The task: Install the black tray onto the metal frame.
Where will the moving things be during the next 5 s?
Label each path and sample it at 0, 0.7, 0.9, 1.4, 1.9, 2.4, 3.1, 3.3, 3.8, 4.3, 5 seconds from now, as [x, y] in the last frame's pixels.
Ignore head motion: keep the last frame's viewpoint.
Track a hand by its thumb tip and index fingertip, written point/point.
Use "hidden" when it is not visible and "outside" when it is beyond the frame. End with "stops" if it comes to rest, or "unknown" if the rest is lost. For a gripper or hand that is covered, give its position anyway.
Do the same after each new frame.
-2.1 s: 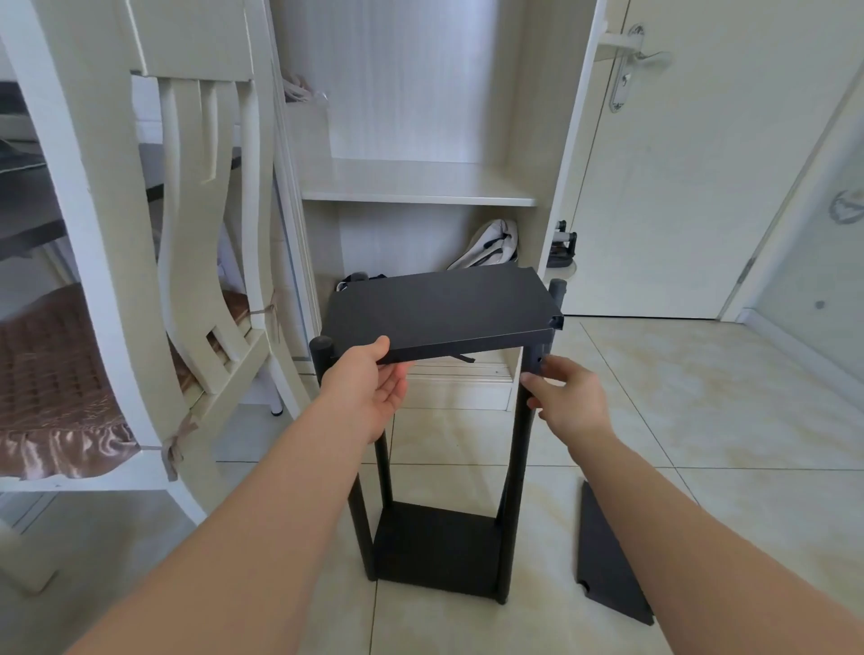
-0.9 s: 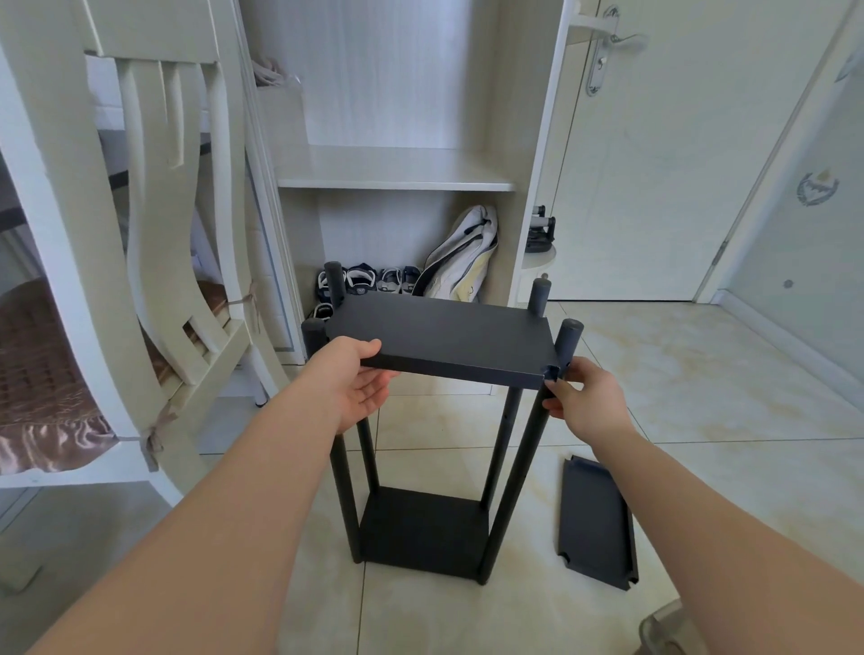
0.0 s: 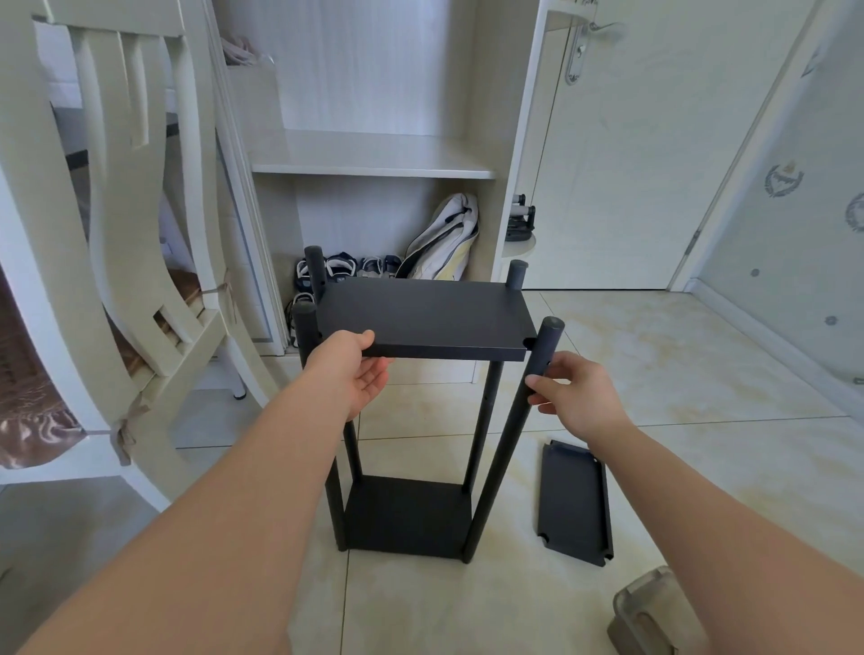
black tray: [425, 316] [423, 322] [424, 328] [418, 357] [421, 392] [417, 424] [417, 433] [418, 432] [422, 433] [408, 394] [429, 400]
black four-pole metal frame: [419, 439] [417, 437] [414, 440] [414, 440] [414, 440] [414, 440] [414, 440] [414, 440] [419, 440] [409, 412] [409, 397]
left hand: [376, 340]/[378, 350] [383, 352]/[382, 361] [384, 358]/[382, 367] [380, 387]/[375, 396] [380, 422]/[370, 442] [378, 455]/[366, 468] [371, 456]/[359, 489] [348, 452]/[291, 458] [349, 437]/[338, 431] [338, 382]/[333, 374] [420, 375]/[406, 345]
right hand: [534, 375]/[533, 369] [516, 370]/[527, 387] [473, 363]/[475, 380] [460, 383]/[460, 390] [456, 423]/[460, 423] [447, 462]/[451, 459] [447, 471]/[449, 470] [447, 469]/[450, 470] [454, 472]/[450, 471] [449, 422]/[455, 431] [483, 370]/[481, 341]

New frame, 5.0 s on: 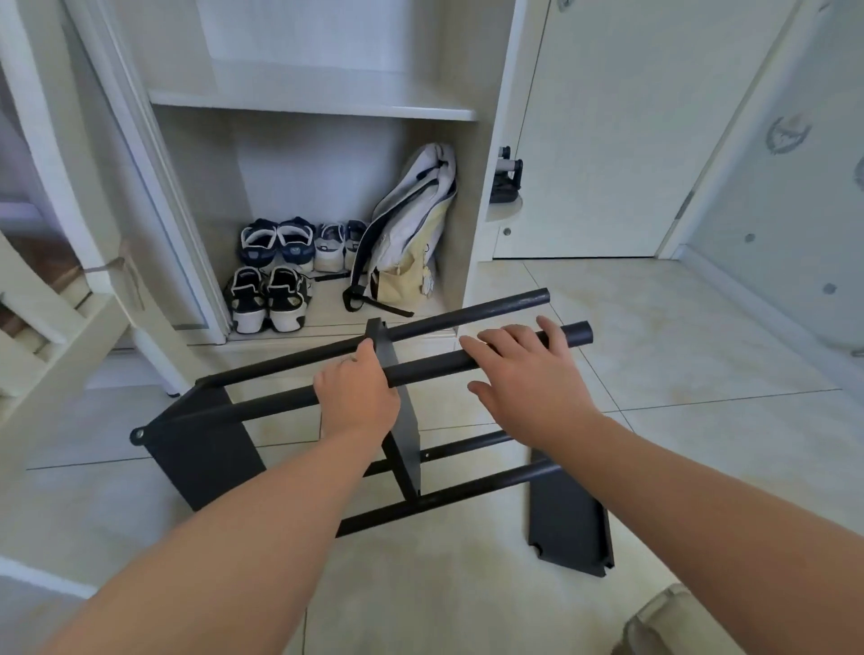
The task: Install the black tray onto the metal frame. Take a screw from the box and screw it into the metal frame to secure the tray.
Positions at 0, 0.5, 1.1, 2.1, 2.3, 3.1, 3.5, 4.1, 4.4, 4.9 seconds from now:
black tray: [398, 412] [417, 439] [386, 438] [513, 468] [491, 467] [419, 463] stops
black four-pole metal frame: [371, 412] [386, 432] [351, 432] [465, 462] [443, 460] [385, 467] [380, 466] [370, 458] stops
left hand: [386, 378]/[366, 339] [446, 425]/[416, 365] [404, 440]/[382, 378] [541, 451]/[499, 425] [506, 444]/[485, 456] [426, 443]/[415, 458] [421, 441]/[411, 456] [474, 422]/[461, 400] [628, 508]/[611, 499] [646, 609]/[629, 586]
right hand: [470, 377]/[466, 335] [513, 408]/[510, 398] [470, 423]/[470, 421] [619, 482]/[619, 484] [599, 479]/[600, 481] [519, 481]/[519, 478] [519, 476]/[521, 474] [581, 497]/[569, 445] [694, 565]/[682, 508] [703, 628]/[694, 614]

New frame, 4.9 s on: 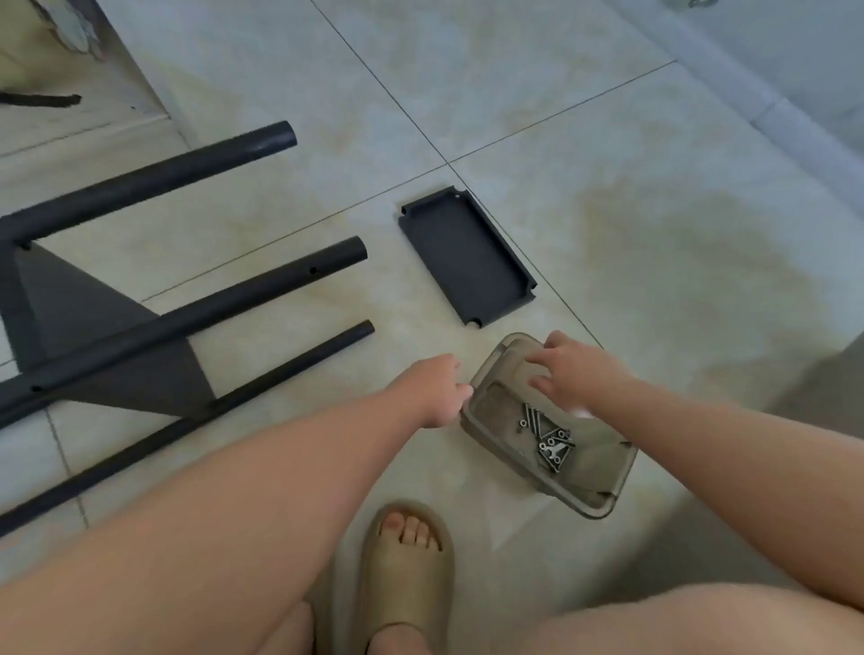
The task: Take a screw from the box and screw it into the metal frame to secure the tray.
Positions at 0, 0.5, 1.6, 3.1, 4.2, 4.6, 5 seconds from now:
translucent plastic screw box: [547, 427] [524, 404] [502, 379] [494, 389] stops
silver screw: hidden hidden [469, 373] outside outside stops
left hand: [469, 384]/[456, 363] [448, 402]/[450, 410] [428, 386]/[424, 389] outside [32, 350]/[44, 389] [33, 350]/[34, 393] [30, 351]/[38, 385]
right hand: [529, 374]/[524, 361] [518, 385]/[508, 379] [479, 373]/[481, 372] outside [62, 391]/[22, 407] [47, 393]/[11, 411] [49, 394]/[18, 403]

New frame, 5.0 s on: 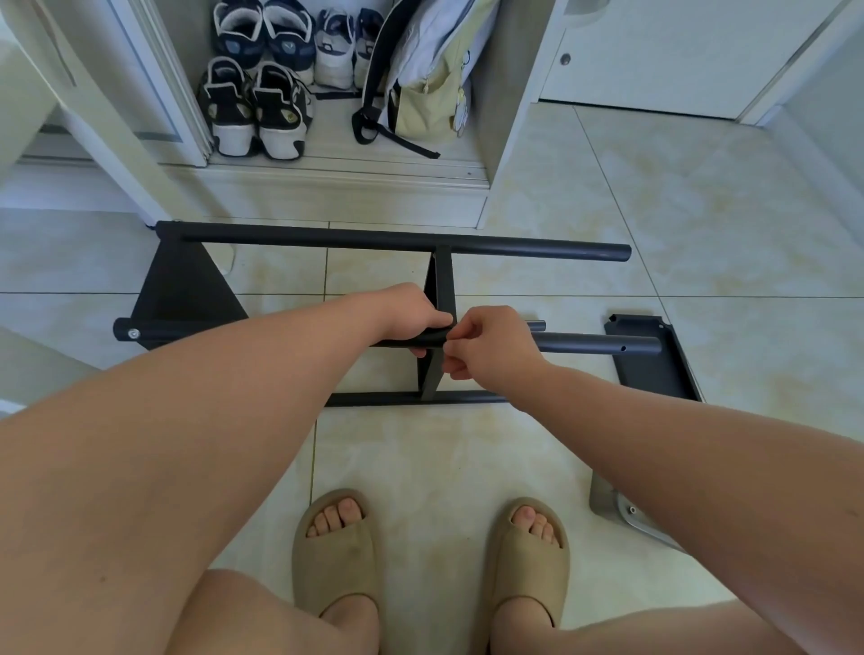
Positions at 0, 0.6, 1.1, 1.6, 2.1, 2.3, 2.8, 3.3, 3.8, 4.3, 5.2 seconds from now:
black tray: [439, 321] [440, 323] [446, 323] [462, 335] stops
translucent plastic screw box: [635, 513] [635, 513] [635, 513] [635, 513] [635, 513] [635, 513] [673, 504] [665, 513] stops
small silver nut: hidden hidden hidden hidden hidden hidden hidden [664, 498] [665, 380] [437, 275] hidden
left hand: [447, 318]/[434, 338] [443, 317]/[434, 338] [449, 314]/[443, 332] [456, 293]/[450, 280] [654, 453]/[640, 435] [633, 493]/[613, 453] [626, 486]/[616, 455] [625, 481]/[604, 450] [567, 358]/[566, 371] [409, 251]/[447, 284] [431, 326]/[443, 337]
right hand: [459, 350]/[455, 349] [455, 346]/[455, 347] [456, 335]/[472, 335] [531, 375]/[525, 330] [714, 478]/[701, 446] [689, 490]/[672, 473] [644, 513]/[622, 496] [665, 503]/[660, 501] [660, 387]/[666, 383] [447, 281]/[430, 271] [454, 344]/[473, 351]

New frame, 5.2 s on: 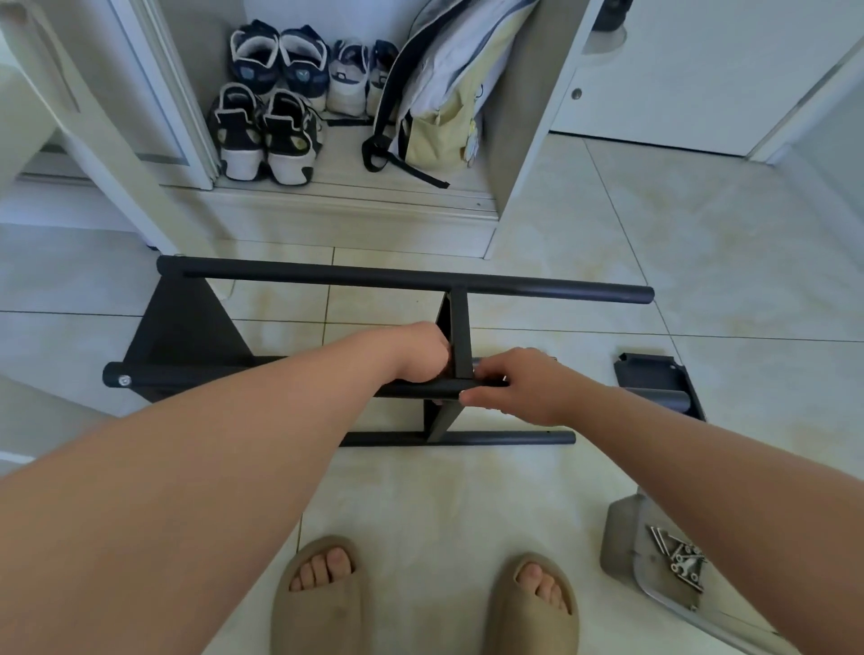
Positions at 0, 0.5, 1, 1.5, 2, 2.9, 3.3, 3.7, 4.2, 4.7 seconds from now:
black four-pole metal frame: [398, 378] [409, 402] [410, 406] [408, 408] [407, 404] stops
silver screw: [460, 397] [473, 436] stops
left hand: [434, 371]/[447, 381] [455, 407]/[469, 418] [454, 409]/[466, 421] [454, 416]/[464, 425] [458, 407]/[472, 405] [461, 421]/[471, 429] [463, 413]/[470, 426] stops
right hand: [459, 394]/[479, 400] [469, 433]/[484, 379] [469, 437]/[475, 336] stops

